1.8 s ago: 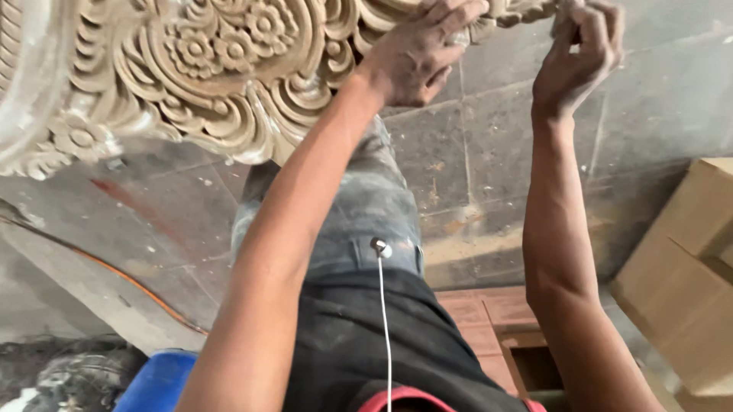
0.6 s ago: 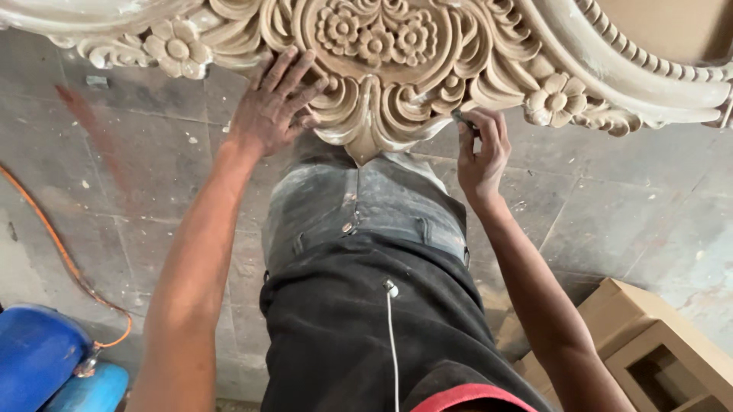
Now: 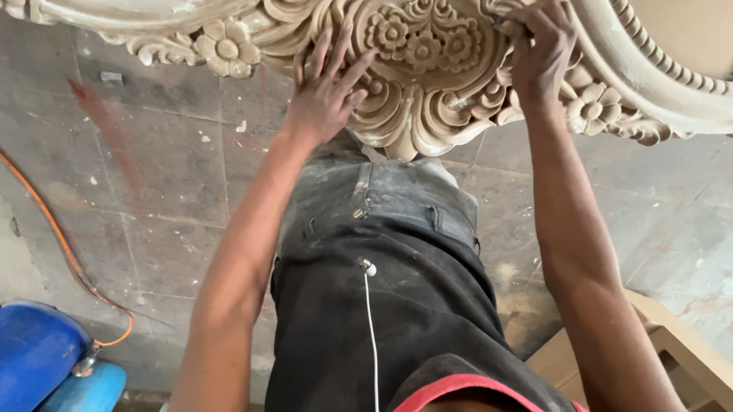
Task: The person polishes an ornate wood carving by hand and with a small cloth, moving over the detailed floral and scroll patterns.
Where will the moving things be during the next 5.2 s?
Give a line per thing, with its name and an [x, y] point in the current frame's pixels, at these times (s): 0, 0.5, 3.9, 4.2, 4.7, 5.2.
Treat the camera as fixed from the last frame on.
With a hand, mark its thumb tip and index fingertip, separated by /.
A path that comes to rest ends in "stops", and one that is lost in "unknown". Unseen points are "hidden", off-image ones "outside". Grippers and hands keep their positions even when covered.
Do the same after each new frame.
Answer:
small folded gray sanding cloth: [504, 25] hidden [485, 146] [480, 108] [467, 140] [455, 168]
left hand: [366, 89]/[372, 50] [386, 80]/[375, 32] unknown
right hand: [515, 24]/[516, 15] [515, 22]/[516, 18] [480, 140]/[483, 137] [499, 113]/[493, 116] [503, 135]/[498, 132] [456, 161]/[456, 161]

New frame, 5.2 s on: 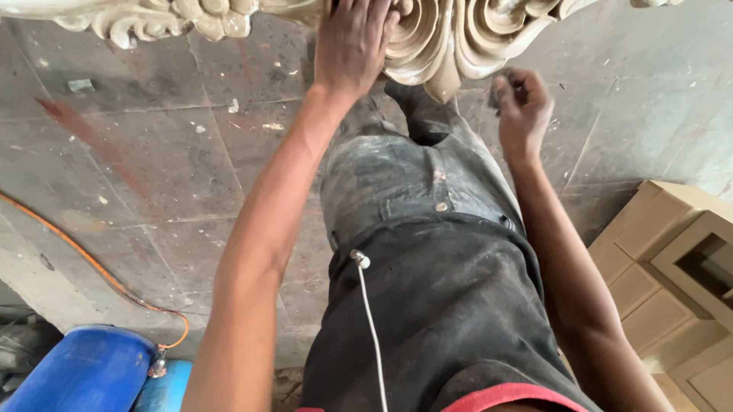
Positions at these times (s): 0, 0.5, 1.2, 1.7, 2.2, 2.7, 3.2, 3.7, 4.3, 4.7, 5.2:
small folded gray sanding cloth: [499, 89] [511, 84] hidden hidden hidden [544, 28] [542, 28] [523, 31] hidden hidden hidden
left hand: [398, 13]/outside [385, 78]/[415, 32] [414, 68]/[441, 6] [443, 73]/[465, 15] [438, 69]/[458, 17] [439, 66]/[453, 15] [438, 69]/[454, 14] [421, 70]/[448, 14] [423, 67]/[450, 9] [417, 61]/[458, 6] [422, 44]/[469, 7]
right hand: [500, 81]/[500, 81] [506, 90]/[505, 75] [560, 25]/[555, 22] [576, 29]/[579, 29] [553, 25]/[555, 28] [546, 26]/[550, 22] [540, 33]/[547, 25] [510, 15]/[528, 23] outside outside [493, 15]/[496, 18]

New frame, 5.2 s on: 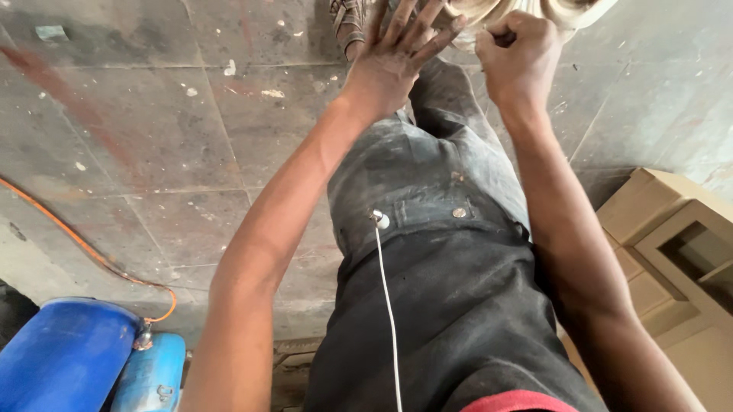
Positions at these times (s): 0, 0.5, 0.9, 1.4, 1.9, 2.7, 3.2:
small folded gray sanding cloth: hidden [479, 72] [453, 32] [400, 46] [389, 54] [351, 27] hidden
left hand: [407, 54]/[459, 24] [409, 64]/[468, 29] [451, 59]/[453, 11] [417, 65]/[398, 46] [399, 72]/[374, 52] [369, 31]/[347, 28] outside
right hand: [484, 34]/[486, 37] [480, 40]/[480, 50] [465, 17]/[459, 20] [409, 45]/[406, 38] [399, 58]/[396, 57] outside outside

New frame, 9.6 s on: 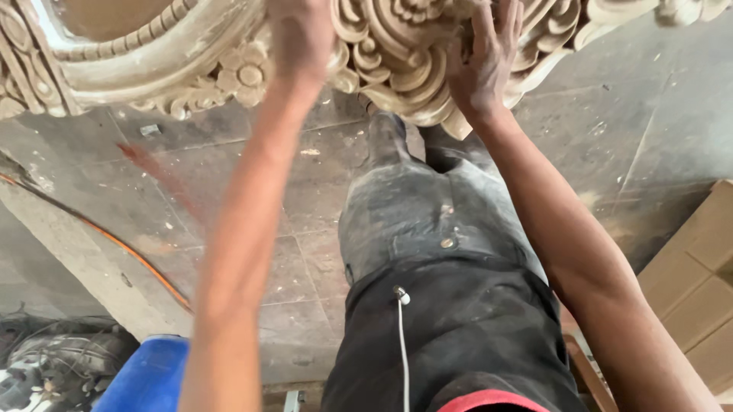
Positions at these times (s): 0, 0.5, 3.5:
right hand: [468, 38]/[470, 7] outside outside

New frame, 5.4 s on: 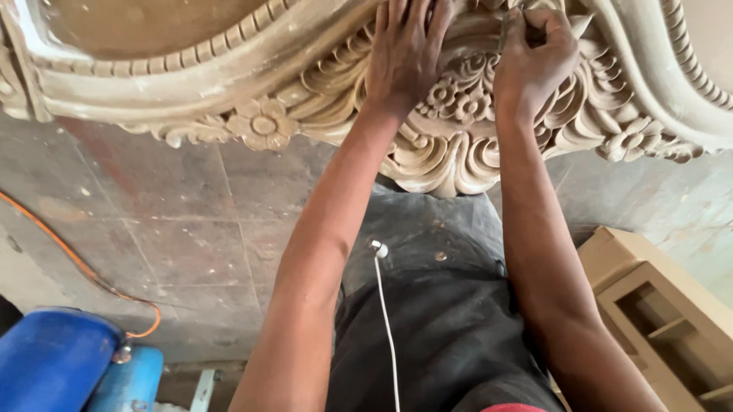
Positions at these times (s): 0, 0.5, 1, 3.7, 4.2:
small folded gray sanding cloth: [510, 26] [478, 38] [490, 31] outside [407, 18]
left hand: [437, 37]/outside [437, 40]/outside [432, 26]/outside [361, 21]/[366, 14] [367, 20]/[373, 12]
right hand: [518, 15]/[520, 26] [500, 30]/[496, 32] [505, 29]/[508, 20] outside [419, 16]/[417, 15]

